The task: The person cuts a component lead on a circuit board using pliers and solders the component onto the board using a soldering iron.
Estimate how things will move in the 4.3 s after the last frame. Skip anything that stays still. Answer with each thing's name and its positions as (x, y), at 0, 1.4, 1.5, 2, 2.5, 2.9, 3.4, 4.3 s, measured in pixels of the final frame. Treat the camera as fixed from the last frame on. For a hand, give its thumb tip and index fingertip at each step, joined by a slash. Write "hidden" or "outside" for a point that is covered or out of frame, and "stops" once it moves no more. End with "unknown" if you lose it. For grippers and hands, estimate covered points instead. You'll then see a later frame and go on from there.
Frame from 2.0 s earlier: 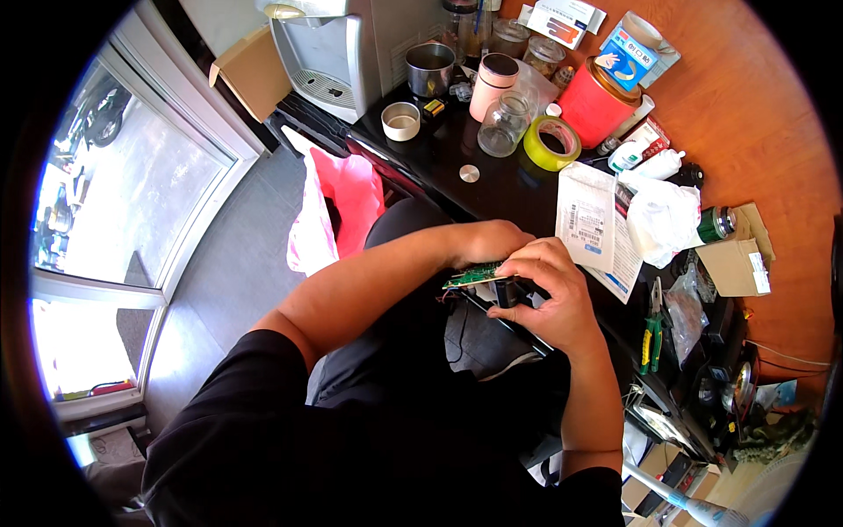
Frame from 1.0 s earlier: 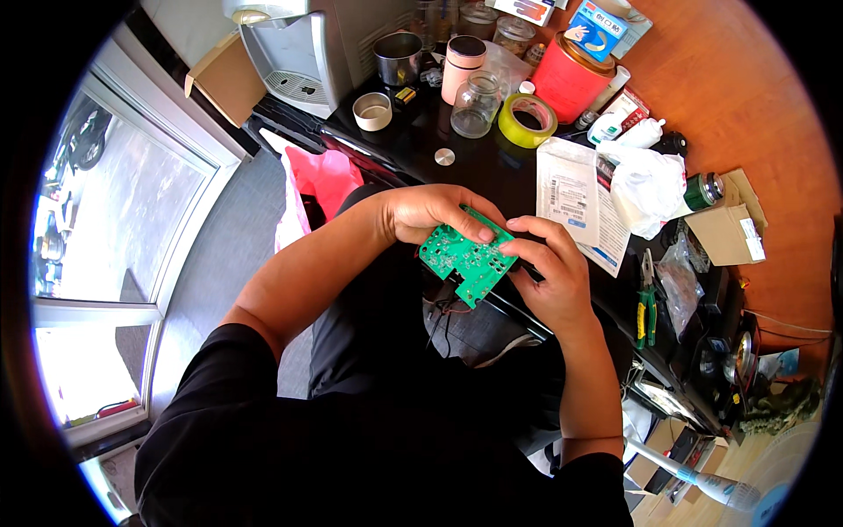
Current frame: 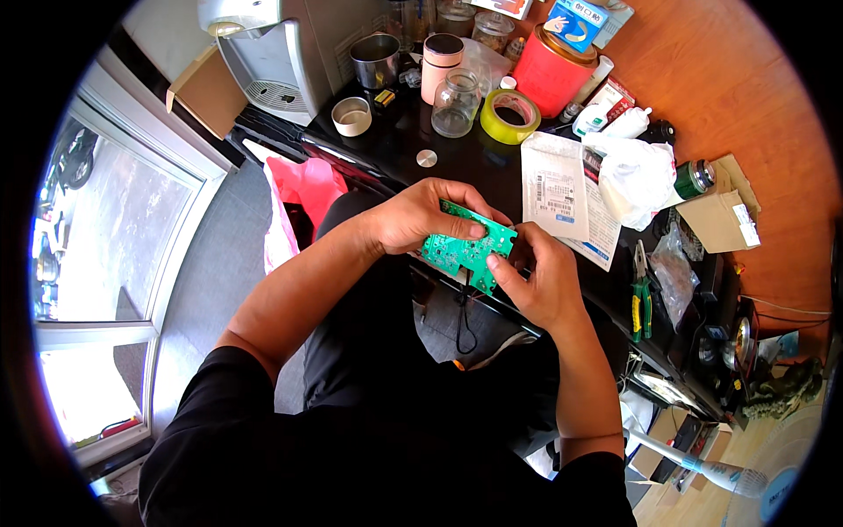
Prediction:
left hand: (482, 234)/(490, 224) (473, 246)/(485, 230) (472, 246)/(484, 232) (478, 240)/(484, 229) (484, 225)/(478, 225) (484, 220)/(476, 219) (483, 222)/(475, 221) (485, 214)/(475, 215)
right hand: (489, 263)/(513, 249) (488, 260)/(519, 247) (488, 261)/(519, 248) (486, 260)/(513, 251) (476, 254)/(505, 250) (478, 247)/(508, 249) stops

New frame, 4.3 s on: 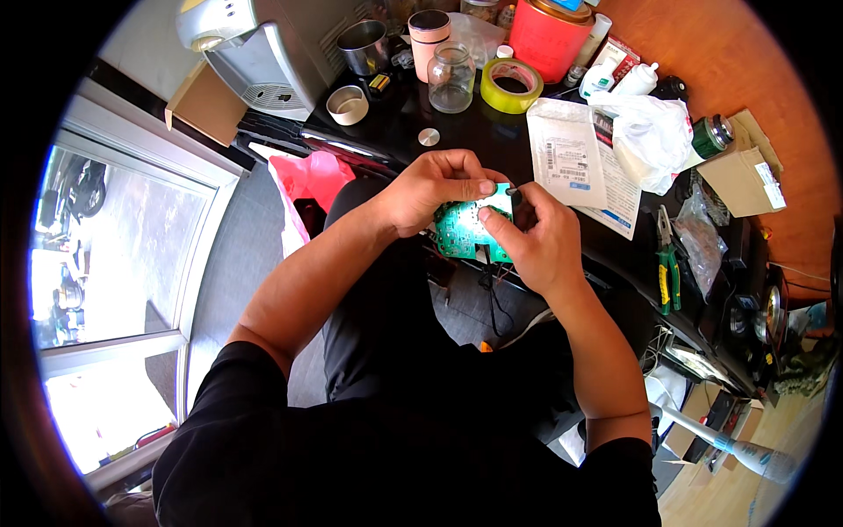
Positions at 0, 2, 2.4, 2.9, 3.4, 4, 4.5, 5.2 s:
green circuit board: (472, 227) (477, 220) (478, 223) (475, 225) (473, 225) (496, 227) (499, 232) (481, 234)
left hand: (489, 187)/(480, 188) (490, 178)/(483, 184) (488, 185)/(487, 184) (484, 193)/(482, 191) (485, 195)/(480, 190) (512, 193)/(512, 186) (510, 201)/(527, 185) (489, 201)/(505, 189)
right hand: (484, 215)/(515, 217) (500, 214)/(521, 210) (505, 211)/(525, 210) (500, 214)/(530, 216) (501, 216)/(532, 217) (527, 206)/(544, 202) (528, 209)/(542, 202) (512, 209)/(522, 196)

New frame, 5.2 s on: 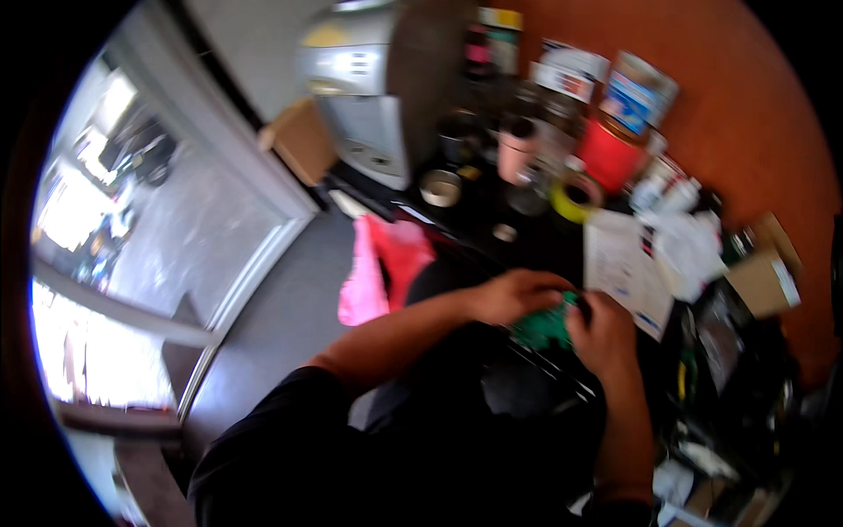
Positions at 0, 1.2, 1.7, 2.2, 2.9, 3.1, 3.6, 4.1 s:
green circuit board: (545, 325) (552, 323) (552, 322) (549, 322) (548, 313) (555, 315) (529, 280) (528, 299)
left hand: (558, 300)/(571, 291) (566, 289)/(577, 293) (565, 302)/(578, 300) (566, 301)/(577, 303) (565, 290)/(579, 293) (566, 291)/(574, 294) (548, 261)/(550, 267) (551, 277)/(549, 283)
right hand: (574, 309)/(583, 300) (583, 306)/(587, 293) (584, 305)/(584, 299) (584, 299)/(582, 300) (658, 320)/(656, 308) (673, 393)/(673, 386) (525, 477)/(515, 477) (519, 463)/(525, 465)

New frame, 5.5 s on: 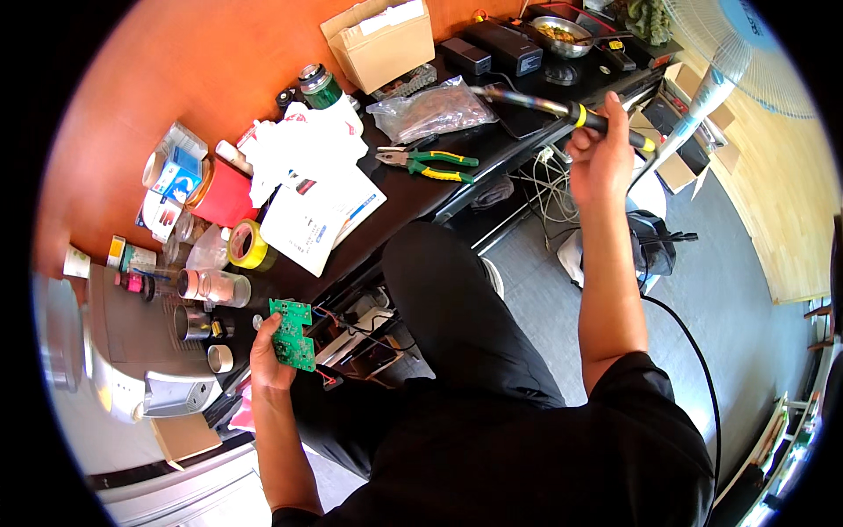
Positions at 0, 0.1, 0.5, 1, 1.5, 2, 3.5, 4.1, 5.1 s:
green circuit board: (292, 335) (291, 335) (309, 329) (311, 316) (310, 324) (312, 323) (309, 322) (311, 323) (306, 319)
black and yellow soldering iron: (574, 115) (536, 100) (511, 27) (343, 143) (342, 192) (345, 197) stops
left hand: (274, 314)/(286, 308) (275, 314)/(287, 306) (288, 308)/(303, 303) (296, 297)/(309, 285) (292, 306)/(308, 290) (301, 308)/(306, 291) (297, 307)/(301, 288) (298, 306)/(305, 289) (299, 308)/(296, 286)
right hand: (611, 98)/(591, 110) (588, 81)/(554, 95) (550, 8)/(503, 25) (309, 114)/(318, 138) (303, 166)/(314, 177) (304, 175)/(313, 182) (305, 179)/(312, 184) (304, 180)/(314, 188) (308, 180)/(320, 185)

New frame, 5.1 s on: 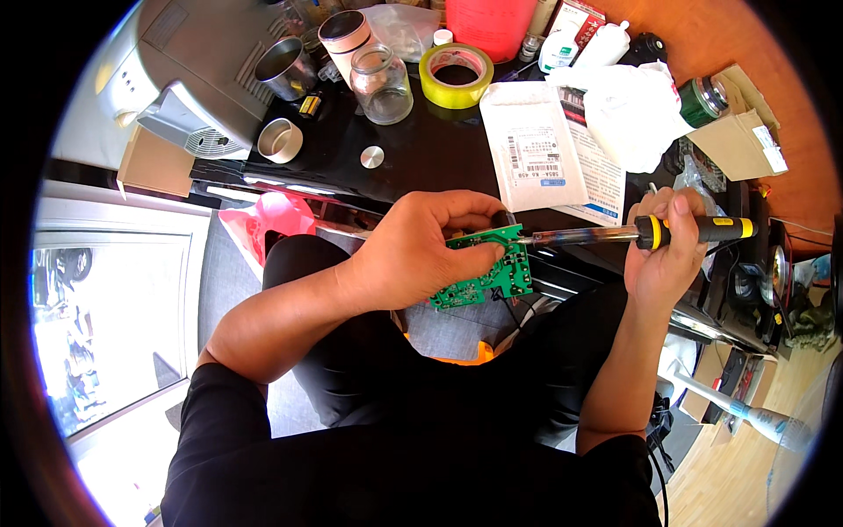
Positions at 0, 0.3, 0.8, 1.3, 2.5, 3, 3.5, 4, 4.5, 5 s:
left hand: (496, 255)/(505, 216) (494, 256)/(503, 221) (491, 246)/(499, 222) (492, 245)/(500, 222) stops

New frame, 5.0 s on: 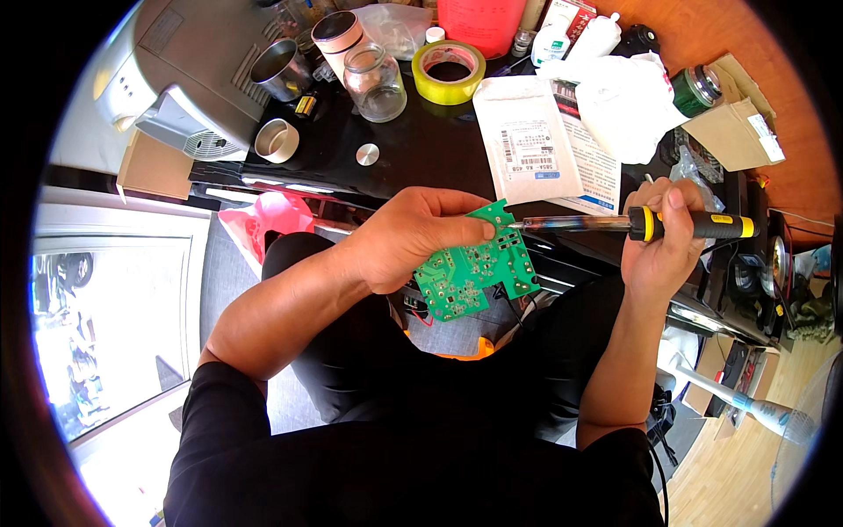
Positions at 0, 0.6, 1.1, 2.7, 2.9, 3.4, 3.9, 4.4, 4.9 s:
green circuit board: (476, 262) (475, 261) (475, 262) (477, 263) (476, 262) (468, 284) (458, 297) stops
black and yellow soldering iron: (640, 224) (641, 224) (641, 224) (645, 226) (642, 223) (632, 209) (623, 225) stops
left hand: (488, 231)/(498, 217) (490, 234)/(498, 216) (489, 235)/(497, 214) (487, 231)/(501, 219) (487, 228)/(499, 218) (491, 263)/(504, 245) (486, 281)/(496, 259) unknown
right hand: (669, 194)/(662, 208) (671, 195)/(663, 207) (673, 193)/(664, 207) (676, 195)/(669, 212) (674, 194)/(667, 207) (661, 167)/(646, 181) (644, 176)/(635, 194) (638, 177)/(630, 195) (634, 175)/(627, 192)

